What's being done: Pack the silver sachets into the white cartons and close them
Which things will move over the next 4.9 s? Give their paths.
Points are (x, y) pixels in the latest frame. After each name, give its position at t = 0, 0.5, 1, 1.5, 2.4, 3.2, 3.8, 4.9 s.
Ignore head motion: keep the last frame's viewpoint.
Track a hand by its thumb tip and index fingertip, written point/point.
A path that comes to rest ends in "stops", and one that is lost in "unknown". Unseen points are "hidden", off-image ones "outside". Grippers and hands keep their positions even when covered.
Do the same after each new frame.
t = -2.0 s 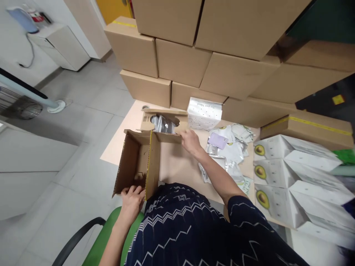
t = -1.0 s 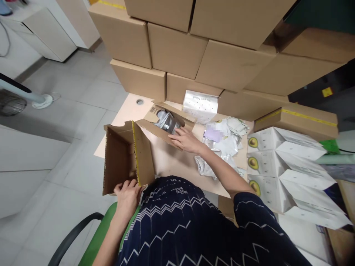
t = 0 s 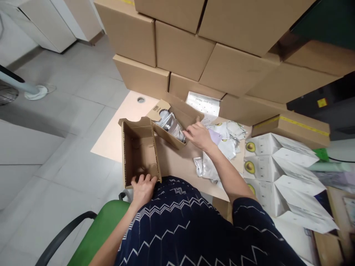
silver sachet: hidden (182, 136) (180, 131) (141, 161) hidden (152, 174) (161, 177) hidden
silver sachet: hidden hidden hidden hidden hidden hidden (175, 131) (153, 178)
left hand: (149, 183)/(155, 182) (151, 183)/(156, 182) (148, 185)/(155, 183) (152, 185)/(154, 180) (146, 184)/(146, 183) (149, 182)/(155, 170) (156, 186)/(165, 177) (160, 185)/(162, 179)
right hand: (185, 132)/(187, 134) (188, 135)/(190, 137) (188, 131)/(183, 130) (149, 157)/(144, 159) (142, 183)/(142, 183) (164, 129)/(159, 129) (182, 130)/(182, 130) (159, 180)/(160, 179)

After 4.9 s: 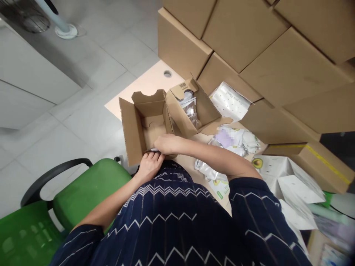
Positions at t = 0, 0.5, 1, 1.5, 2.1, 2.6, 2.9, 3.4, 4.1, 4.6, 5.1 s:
silver sachet: (190, 112) (190, 112) (190, 112) (190, 109) (155, 141) (158, 146) (160, 148) (161, 147) (161, 145) (161, 145) hidden
silver sachet: hidden hidden hidden hidden (191, 109) (191, 109) (191, 109) (191, 109) (198, 115) (208, 71) (153, 137)
left hand: (159, 158)/(163, 154) (159, 158)/(159, 156) (156, 158)/(164, 150) (157, 158)/(167, 151) (159, 157)/(165, 152) (160, 156)/(159, 153) (158, 156)/(164, 149) (157, 157)/(167, 148) (157, 157)/(169, 148) (157, 158)/(167, 148) (161, 157)/(166, 151)
right hand: (162, 153)/(162, 152) (163, 158)/(161, 158) (191, 112)/(193, 110) (192, 112)/(194, 109) (158, 136)/(156, 135) (155, 148)/(156, 151) (170, 105)/(174, 113) (191, 110)/(188, 104) (200, 115)/(198, 116) (220, 86)/(207, 83) (157, 137)/(156, 138)

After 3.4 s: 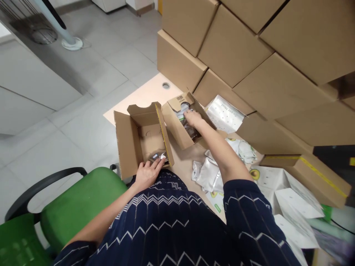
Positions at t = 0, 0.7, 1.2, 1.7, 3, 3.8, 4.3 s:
silver sachet: (189, 125) (193, 130) (194, 107) (147, 154) (159, 158) (161, 156) (162, 153)
left hand: (154, 169)/(163, 159) (154, 169)/(165, 159) (153, 169)/(164, 159) (157, 169)/(163, 163) (161, 162)/(160, 158) (153, 157)/(157, 151) (151, 159)/(159, 150)
right hand: (188, 121)/(185, 115) (197, 127)/(195, 127) (213, 106)/(201, 102) (153, 150)/(152, 150) unknown

